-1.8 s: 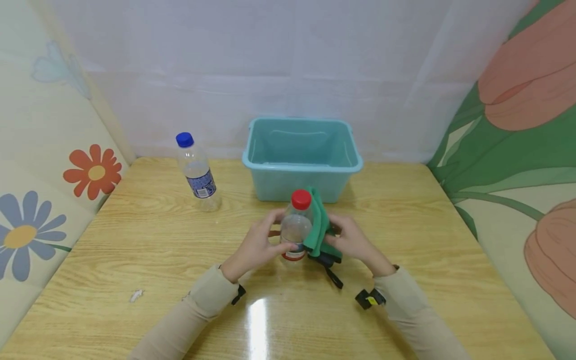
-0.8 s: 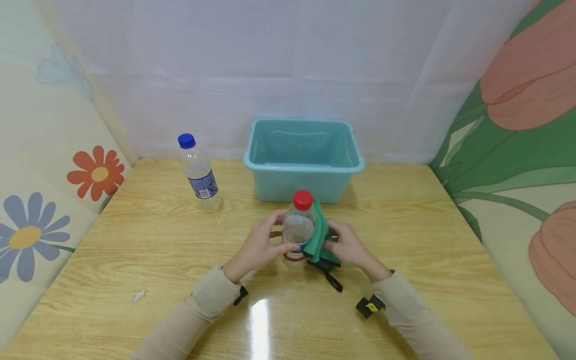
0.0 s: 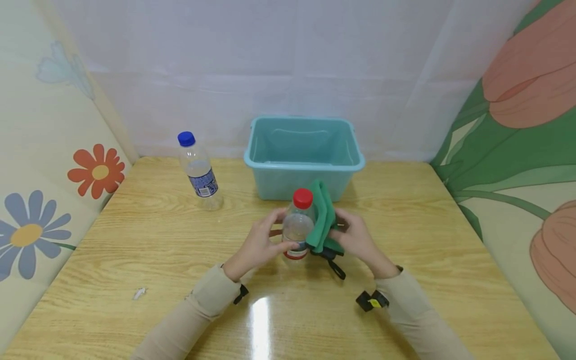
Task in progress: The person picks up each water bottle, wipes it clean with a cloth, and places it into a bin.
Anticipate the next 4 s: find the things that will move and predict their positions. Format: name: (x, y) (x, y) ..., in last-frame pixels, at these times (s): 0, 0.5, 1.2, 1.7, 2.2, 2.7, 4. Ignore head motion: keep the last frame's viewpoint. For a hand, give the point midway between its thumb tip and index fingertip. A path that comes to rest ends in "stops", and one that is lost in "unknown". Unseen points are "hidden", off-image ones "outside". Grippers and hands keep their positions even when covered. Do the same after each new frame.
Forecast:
left hand: (300, 228) (301, 228) (294, 220) stops
right hand: (328, 222) (336, 216) (342, 220) (333, 218) (320, 221) (317, 224) (318, 232)

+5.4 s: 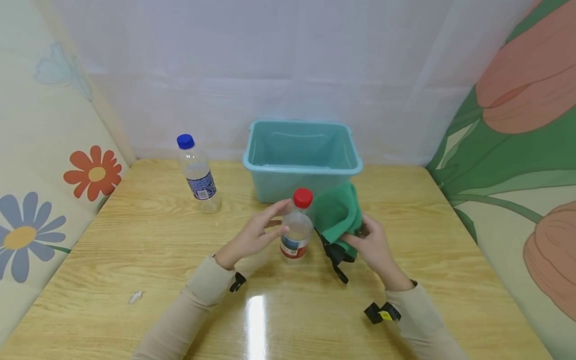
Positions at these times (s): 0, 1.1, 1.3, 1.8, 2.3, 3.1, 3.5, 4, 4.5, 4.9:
green cloth with black trim: (337, 219) (329, 216) (325, 216) (323, 219) (320, 228) (319, 234) (321, 230) (324, 224) (335, 215) (340, 217)
right hand: (346, 224) (333, 221) (328, 221) (321, 226) (319, 232) (316, 236) (321, 233) (325, 228) (341, 220) (349, 221)

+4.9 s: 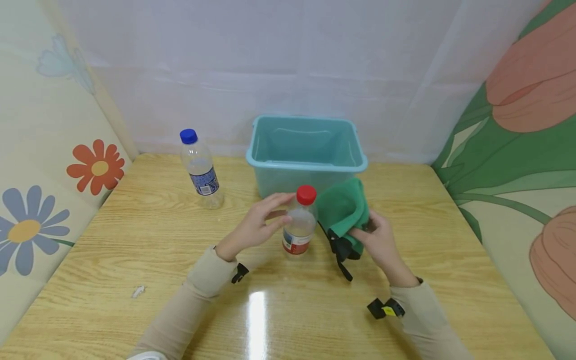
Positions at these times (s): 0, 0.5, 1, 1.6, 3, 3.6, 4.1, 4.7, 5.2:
green cloth with black trim: (344, 215) (344, 216) (340, 212) (333, 211) (323, 226) (323, 228) (330, 215) (340, 213) (340, 210)
right hand: (352, 219) (352, 221) (346, 218) (336, 216) (320, 230) (322, 230) (334, 220) (348, 217) (346, 213)

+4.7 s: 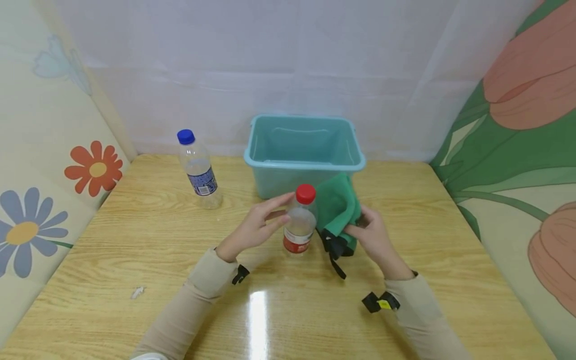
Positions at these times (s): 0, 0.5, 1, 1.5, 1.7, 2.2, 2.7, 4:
green cloth with black trim: (338, 212) (338, 209) (331, 209) (326, 212) (325, 215) (322, 227) (324, 227) (338, 215)
right hand: (346, 216) (344, 212) (333, 214) (326, 216) (325, 220) (319, 226) (323, 225) (348, 220)

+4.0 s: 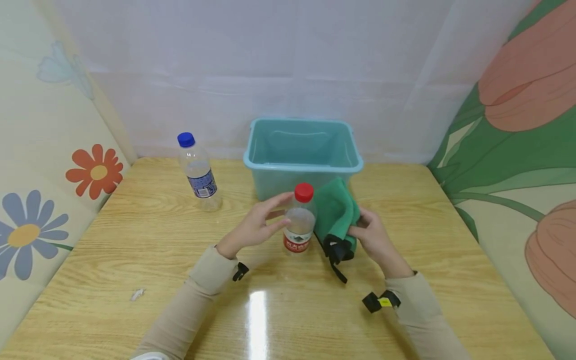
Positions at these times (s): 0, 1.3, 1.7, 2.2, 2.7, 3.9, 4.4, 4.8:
green cloth with black trim: (337, 216) (328, 205) (326, 214) (323, 223) (324, 226) (335, 217) (340, 219) (339, 215)
right hand: (346, 221) (331, 210) (326, 217) (322, 225) (323, 225) (345, 220) (351, 223) unknown

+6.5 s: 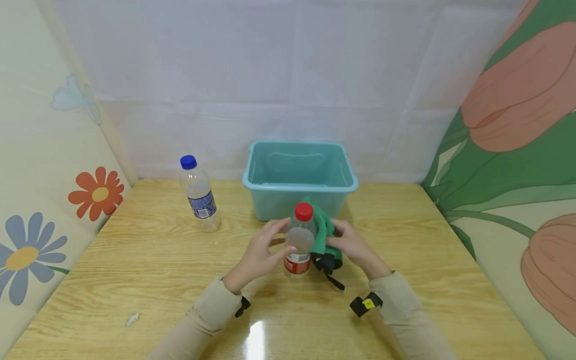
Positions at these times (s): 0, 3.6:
clear water bottle with red cap: (300, 240) (284, 140)
green cloth with black trim: (323, 234) (369, 256)
left hand: (298, 236) (283, 142)
right hand: (321, 236) (387, 259)

